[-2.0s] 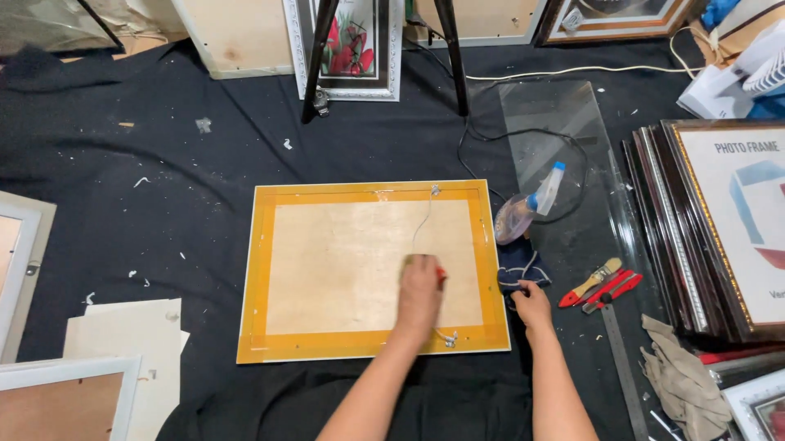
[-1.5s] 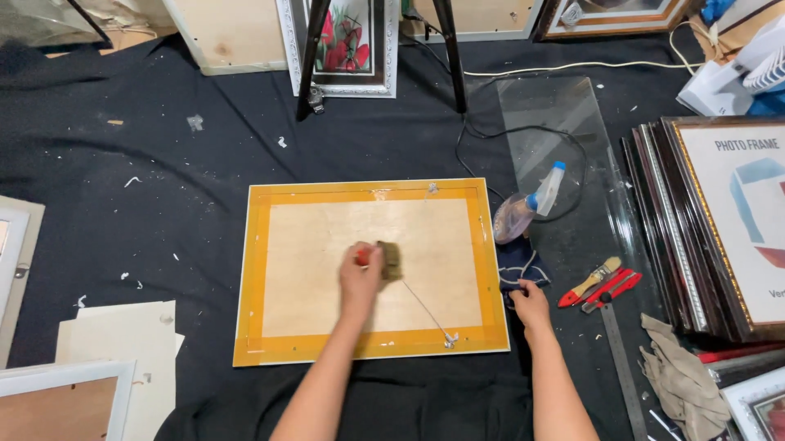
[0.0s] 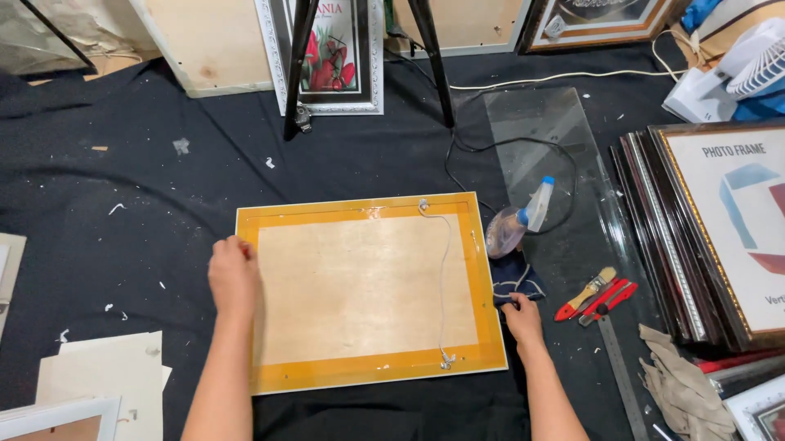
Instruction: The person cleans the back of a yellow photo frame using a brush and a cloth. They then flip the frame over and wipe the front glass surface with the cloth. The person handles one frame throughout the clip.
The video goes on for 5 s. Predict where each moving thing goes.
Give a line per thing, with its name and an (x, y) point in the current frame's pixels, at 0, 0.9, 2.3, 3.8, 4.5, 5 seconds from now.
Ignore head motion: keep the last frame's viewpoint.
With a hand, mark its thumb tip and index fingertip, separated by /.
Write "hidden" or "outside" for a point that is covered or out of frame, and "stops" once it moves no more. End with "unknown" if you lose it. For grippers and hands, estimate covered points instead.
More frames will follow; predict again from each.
photo frame with yellow-taped back and maroon-gold front: (365, 290) (365, 290) (365, 290) (346, 286) stops
wide paintbrush with red-tipped handle: hidden (334, 213) (228, 336) (195, 318) stops
dark blue cloth with white stripes: (515, 281) (516, 281) (507, 333) (488, 294) (460, 246) (455, 237)
left hand: (244, 246)/(241, 253) (327, 201)/(323, 204) (246, 358)/(247, 342) (258, 327)/(226, 317) (258, 328)/(232, 305) (255, 326)/(228, 306)
right hand: (507, 304)/(508, 297) (508, 304)/(507, 298) (525, 332)/(516, 330) (486, 307)/(495, 282) (455, 262)/(456, 239) (439, 246)/(451, 223)

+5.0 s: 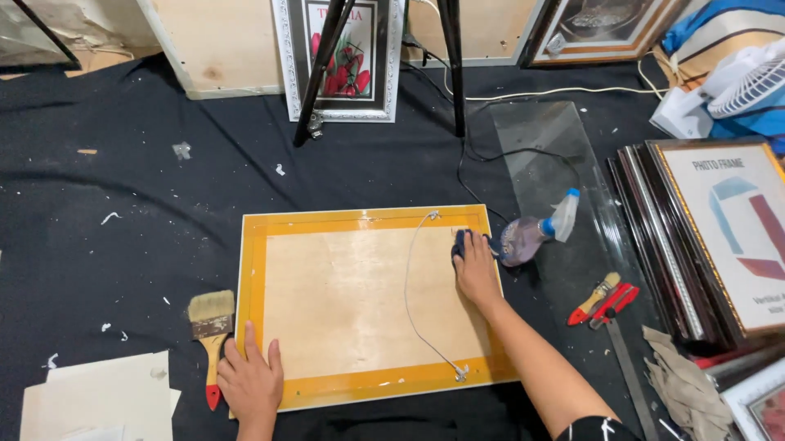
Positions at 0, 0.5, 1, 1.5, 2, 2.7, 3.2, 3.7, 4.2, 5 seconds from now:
dark blue cloth with white stripes: (471, 246) (480, 313) (458, 223) (427, 282) (359, 220) (272, 217) (430, 210) (263, 223) (269, 215) (313, 376)
left hand: (275, 343)/(246, 324) (275, 341)/(248, 322) (271, 344)/(248, 324) (274, 341)/(248, 320) (273, 343)/(249, 322) (276, 342)/(253, 321) (277, 342)/(253, 320) (276, 342)/(251, 323) (276, 341)/(243, 331) (201, 354)/(244, 328)
right hand: (456, 256)/(466, 232) (471, 332)/(464, 302) (447, 238)/(444, 220) (431, 302)/(419, 277) (359, 243)/(350, 226) (271, 240)/(257, 222) (420, 227)/(422, 208) (262, 249)/(251, 229) (259, 235)/(255, 214) (332, 405)/(303, 398)

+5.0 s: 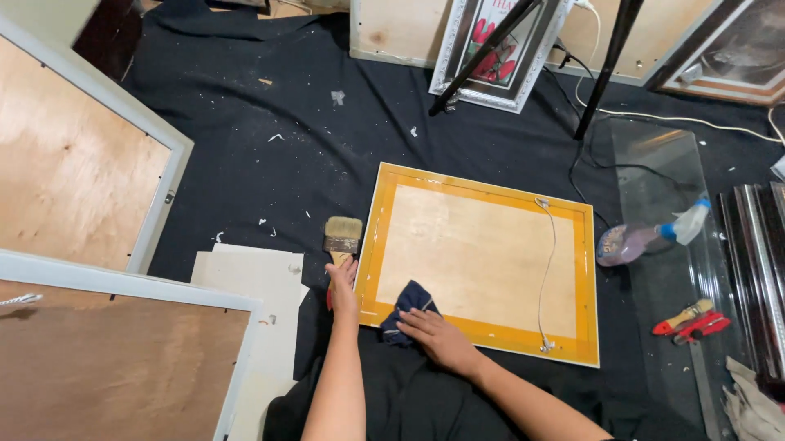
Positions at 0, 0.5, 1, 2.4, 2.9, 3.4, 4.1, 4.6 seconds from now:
dark blue cloth with white stripes: (408, 310) (395, 308) (415, 312) (480, 318) (518, 325) (548, 329) (582, 338) (577, 328)
left hand: (327, 264)/(352, 257) (346, 276)/(357, 276) (378, 286)/(362, 285) (397, 317)/(358, 291) (402, 314)/(356, 287) stops
right hand: (419, 339)/(398, 324) (399, 340)/(378, 331) (417, 344)/(397, 332) (485, 346)/(473, 326) (508, 346)/(497, 328) (537, 342)/(533, 332) (588, 344)/(591, 341) (580, 341)/(582, 327)

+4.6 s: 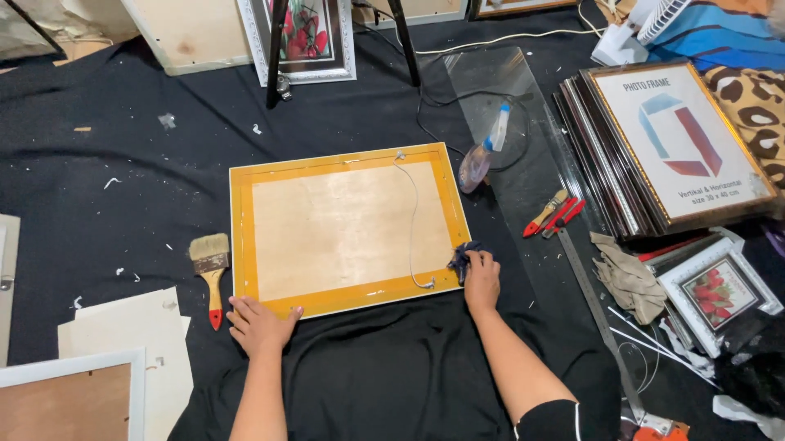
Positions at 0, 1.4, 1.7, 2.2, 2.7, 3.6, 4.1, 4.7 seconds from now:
dark blue cloth with white stripes: (465, 258) (442, 176) (441, 162) (468, 265) (442, 163) (255, 181) (393, 155) (249, 195)
left hand: (300, 306)/(245, 298) (288, 278)/(245, 266) (288, 278)/(246, 266) (288, 273)/(245, 261) (289, 278)/(246, 263) stops
right hand: (471, 269)/(468, 255) (447, 183)/(441, 163) (441, 165)/(437, 144) (474, 274)/(471, 250) (449, 167)/(447, 144) (263, 214)/(238, 176) (390, 166)/(387, 151) (264, 220)/(234, 201)

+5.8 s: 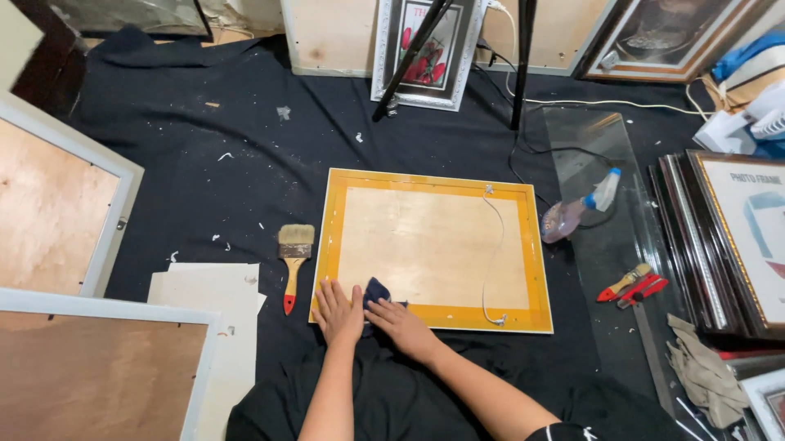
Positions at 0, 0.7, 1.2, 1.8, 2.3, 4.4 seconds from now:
dark blue cloth with white stripes: (377, 300) (487, 311) (527, 294) (520, 194) (521, 198) (336, 204)
left hand: (356, 287)/(331, 280) (439, 342)/(434, 305) (462, 320)/(463, 290) (464, 322)/(463, 288) (462, 325)/(462, 289) (466, 380)/(465, 346)
right hand: (382, 329)/(364, 312) (498, 333)/(476, 312) (518, 308)/(521, 287) (516, 204)/(516, 184) (522, 203)/(525, 188) (342, 225)/(325, 210)

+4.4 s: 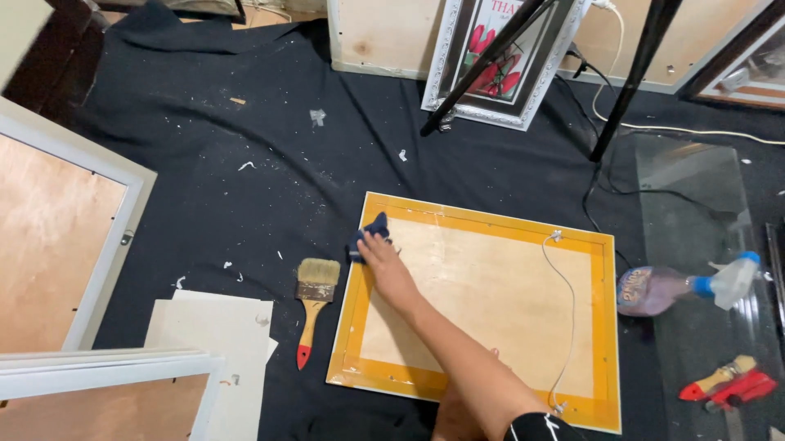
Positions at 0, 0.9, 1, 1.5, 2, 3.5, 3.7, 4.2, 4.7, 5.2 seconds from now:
photo frame with yellow-taped back and maroon-gold front: (481, 306) (481, 306) (485, 305) (478, 303) (516, 343) (481, 314) (474, 308) (472, 306) stops
dark blue cloth with white stripes: (370, 236) (561, 365) (608, 373) (610, 397) (703, 426) (628, 372) (609, 349) (609, 347) (575, 320) (530, 298)
left hand: outside/(506, 425) (409, 342)/(407, 330) (373, 329)/(359, 316) (355, 333)/(332, 334) (329, 364)/(332, 341) (336, 309)/(329, 326) (348, 296)/(341, 302) (354, 287)/(346, 288) (358, 293)/(348, 280) (357, 297)/(342, 277)
right hand: (376, 262)/(357, 243) (565, 395)/(549, 366) (629, 386)/(619, 366) (614, 380)/(611, 385) (713, 415)/(721, 401) (662, 349)/(635, 348) (622, 337)/(619, 334) (619, 341)/(626, 329) (542, 312)/(562, 301) (524, 306)/(522, 282)

